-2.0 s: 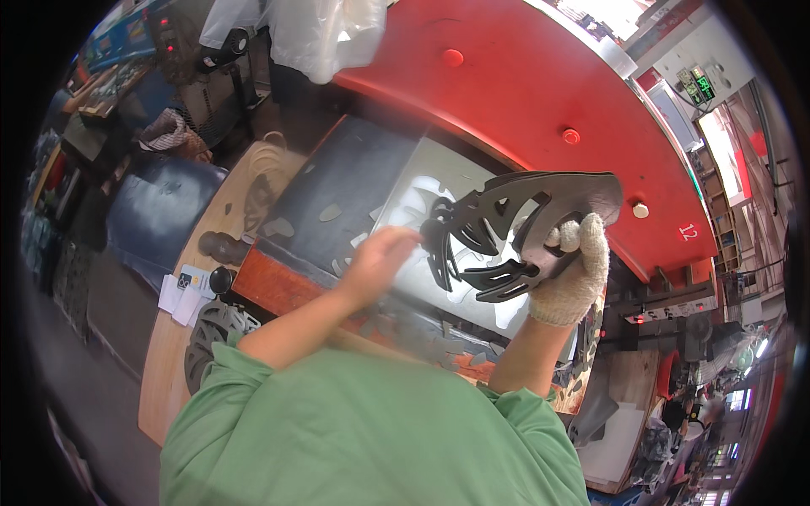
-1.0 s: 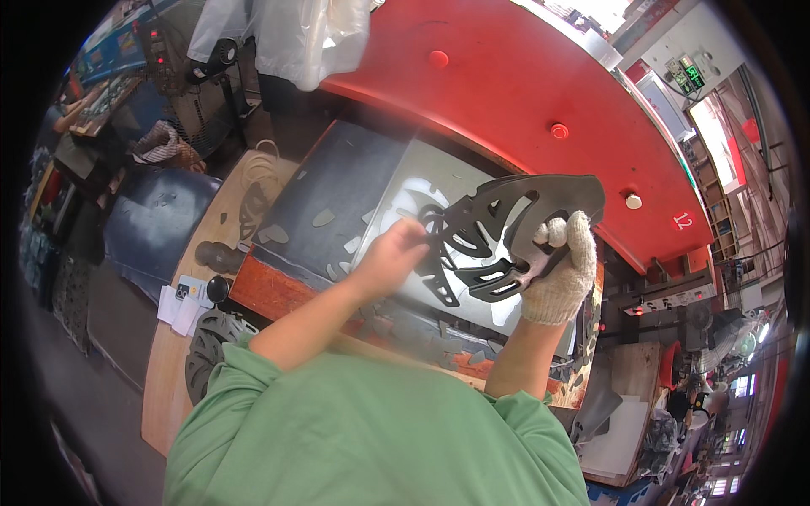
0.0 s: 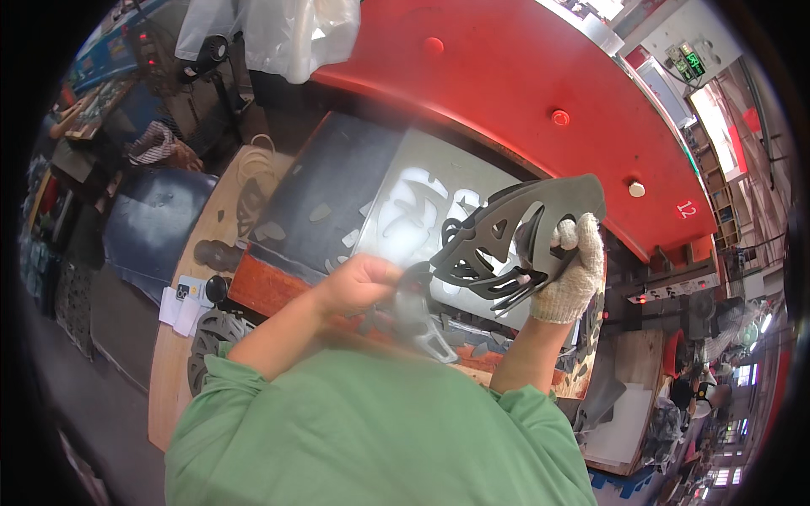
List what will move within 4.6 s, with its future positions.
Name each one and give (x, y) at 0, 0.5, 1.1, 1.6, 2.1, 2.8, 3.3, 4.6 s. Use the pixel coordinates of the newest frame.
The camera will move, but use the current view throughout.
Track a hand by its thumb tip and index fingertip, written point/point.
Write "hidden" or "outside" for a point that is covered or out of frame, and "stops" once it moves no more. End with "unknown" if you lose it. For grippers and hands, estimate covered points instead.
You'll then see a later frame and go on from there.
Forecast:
stack of dark gray cut-out shoe pieces: (513, 237) (512, 246) (502, 252) (478, 277) (427, 261) (411, 264) (411, 262) (411, 258)
left hand: (397, 289)/(413, 287) (399, 268)/(404, 273) (371, 298)/(383, 309) (349, 300)/(362, 293) (400, 260)/(401, 268) (411, 281)/(396, 284) (390, 260)/(385, 262) (410, 254)/(395, 257)
right hand: (589, 221)/(580, 225) (597, 235)/(589, 237) (612, 239)/(600, 247) (592, 254)/(580, 253) (439, 255)/(460, 206) (446, 225)/(418, 234) (445, 222)/(418, 215) (423, 244)/(422, 213)

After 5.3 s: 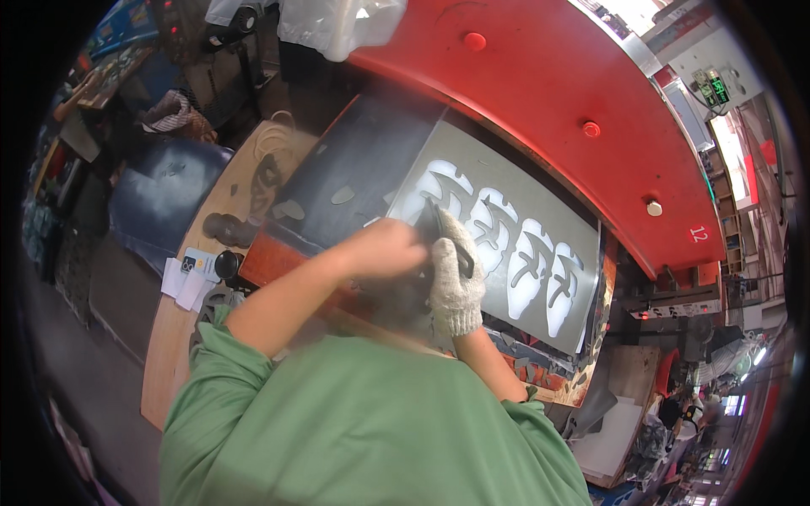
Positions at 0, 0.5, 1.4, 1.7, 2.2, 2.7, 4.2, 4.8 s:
stack of dark gray cut-out shoe pieces: (427, 259) (442, 234) (448, 232) (456, 227) (449, 216) (437, 214) (471, 224) (465, 219)
left hand: (421, 250)/(410, 250) (421, 233)/(424, 251) (436, 243)/(436, 258) (449, 255)/(435, 270) (437, 242)/(442, 256) (440, 252)/(426, 262) (423, 327)/(422, 311) (412, 207)/(415, 203)
right hand: (433, 242)/(446, 212) (452, 233)/(458, 212) (455, 233)/(469, 206) (472, 223)/(467, 216) (440, 233)/(456, 201) (446, 213)/(459, 196) (529, 212)/(508, 210) (485, 229)/(496, 189)

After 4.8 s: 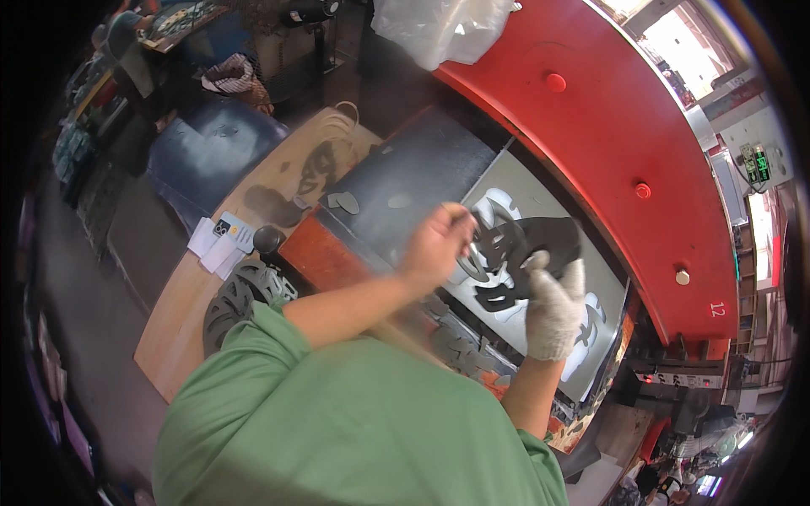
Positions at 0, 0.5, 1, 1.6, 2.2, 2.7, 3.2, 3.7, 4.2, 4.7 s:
stack of dark gray cut-out shoe pieces: (519, 253) (579, 257) (560, 253) (533, 194) (388, 206) (392, 209) (369, 211) (380, 216) (380, 215) (397, 218)
left hand: (472, 230)/(474, 227) (369, 220)/(362, 184) (406, 237)/(410, 227) (398, 246)/(400, 248) (313, 160)/(330, 171) (398, 194)/(398, 164) (391, 181)/(393, 154) (399, 179)/(397, 162) (398, 182)/(396, 157) (425, 202)/(441, 173)
right hand: (537, 267)/(553, 231) (639, 266)/(633, 257) (624, 249)/(613, 249) (593, 179)/(580, 185) (352, 250)/(343, 234) (352, 256)/(342, 242) (406, 225)/(409, 214) (438, 204)/(441, 200) (482, 206)/(485, 208) (526, 372)/(560, 362)

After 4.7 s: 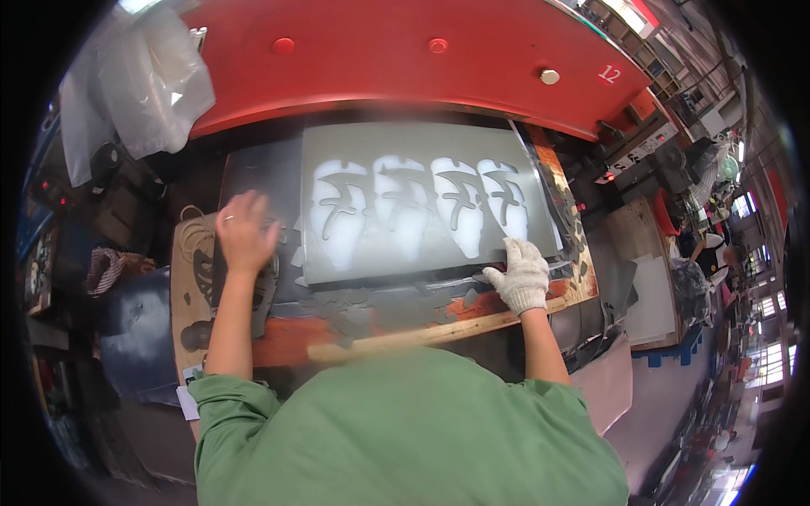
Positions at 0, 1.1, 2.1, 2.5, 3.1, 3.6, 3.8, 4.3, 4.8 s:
large gray material sheet: (420, 200) (452, 246) (441, 172) (472, 211) (430, 233) (421, 238) (431, 238) (432, 235) (408, 236)
left hand: (279, 230)/(267, 200) (376, 362)/(368, 347) (470, 224)/(472, 201) (470, 312)/(479, 307) (384, 222)/(379, 216) (380, 286)/(372, 270) (301, 259)/(275, 255) (291, 293)/(276, 288) (274, 294)/(270, 296)
right hand: (486, 272)/(507, 239) (544, 319)/(546, 297) (580, 113)/(578, 122) (568, 162)/(562, 151) (542, 268)/(541, 262) (544, 267)/(539, 261) (545, 265)/(541, 260) (551, 264)/(554, 263) (561, 213)/(566, 209)

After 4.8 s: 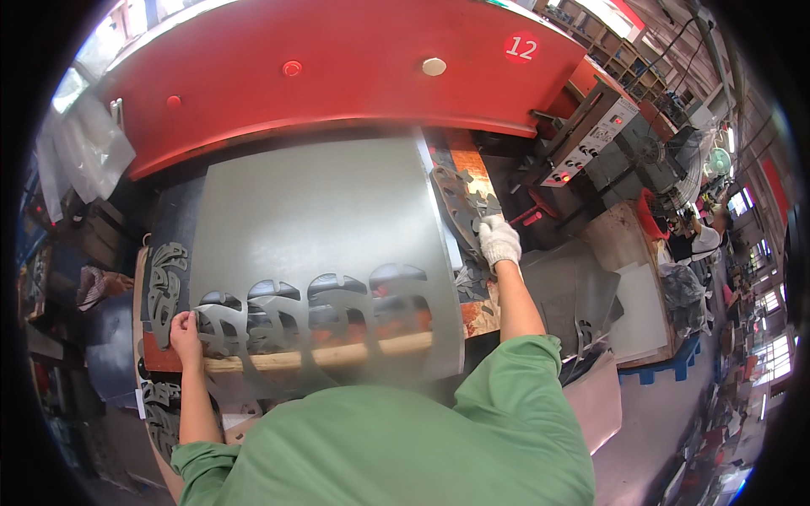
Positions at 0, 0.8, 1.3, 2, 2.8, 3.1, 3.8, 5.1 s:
large gray material sheet: (319, 259) (325, 252) (320, 257) (325, 261) (325, 264) (313, 265) (271, 243) (263, 238)
shoe-pattern metal cutting die: (458, 213) (467, 209) (499, 199) (453, 224) (450, 225) (437, 219) (283, 215) (211, 211)
left hand: (191, 313)/(190, 314) (189, 315)/(188, 318) (191, 318)/(189, 321) (189, 318)/(188, 321) (189, 315)/(189, 319) (194, 312)/(193, 314) (224, 288)/(208, 271) (217, 290)/(199, 270)
right hand: (480, 223)/(491, 218) (458, 196)/(468, 180) (536, 196)/(486, 183) (474, 220)/(477, 212) (468, 204)/(491, 188) (427, 229)/(448, 183) (270, 204)/(303, 168) (260, 254)/(273, 223)

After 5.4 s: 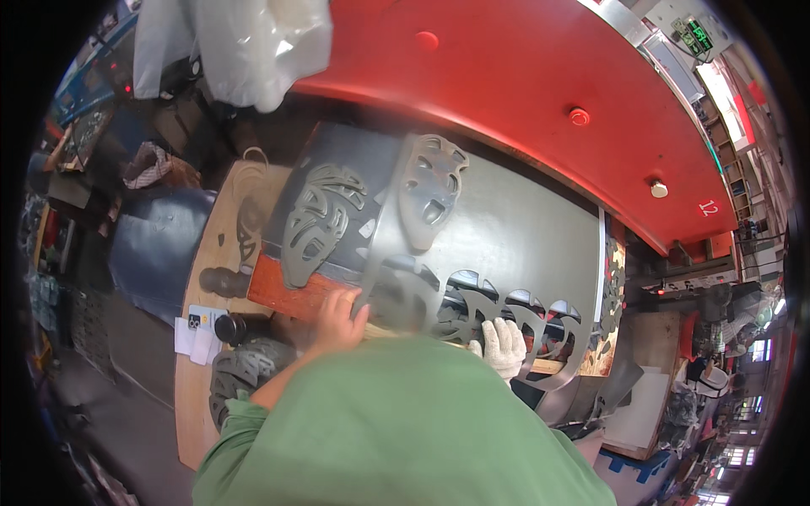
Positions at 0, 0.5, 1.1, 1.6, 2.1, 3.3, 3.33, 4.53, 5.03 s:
large gray material sheet: (487, 259) (509, 214) (502, 203) (501, 206) (491, 226) (474, 267) stops
shoe-pattern metal cutting die: (430, 190) (430, 190) (430, 190) (430, 190) (430, 190) (481, 221) (480, 221) (517, 231) (525, 248)
single gray cut-out shoe piece: hidden hidden hidden hidden hidden hidden hidden (315, 235) (320, 202)
sliding wooden press board with dark mat: (437, 259) (468, 215) (469, 199) (477, 201) (450, 233) (439, 264) stops
left hand: (366, 311)/(357, 290) (377, 199)/(370, 183) (376, 157)/(370, 146) (383, 160)/(375, 148) (364, 232)/(359, 221) (416, 272)/(405, 242) (433, 268)/(418, 237) (299, 263)/(290, 265) (479, 188)/(480, 172)
right hand: (476, 342)/(491, 323) (584, 210)/(578, 216) (540, 215)/(546, 214) (532, 219)/(545, 216) (499, 218)/(513, 203) (488, 205)/(484, 173) (489, 205)/(484, 173) (537, 220)/(522, 190) (543, 242)/(535, 206)

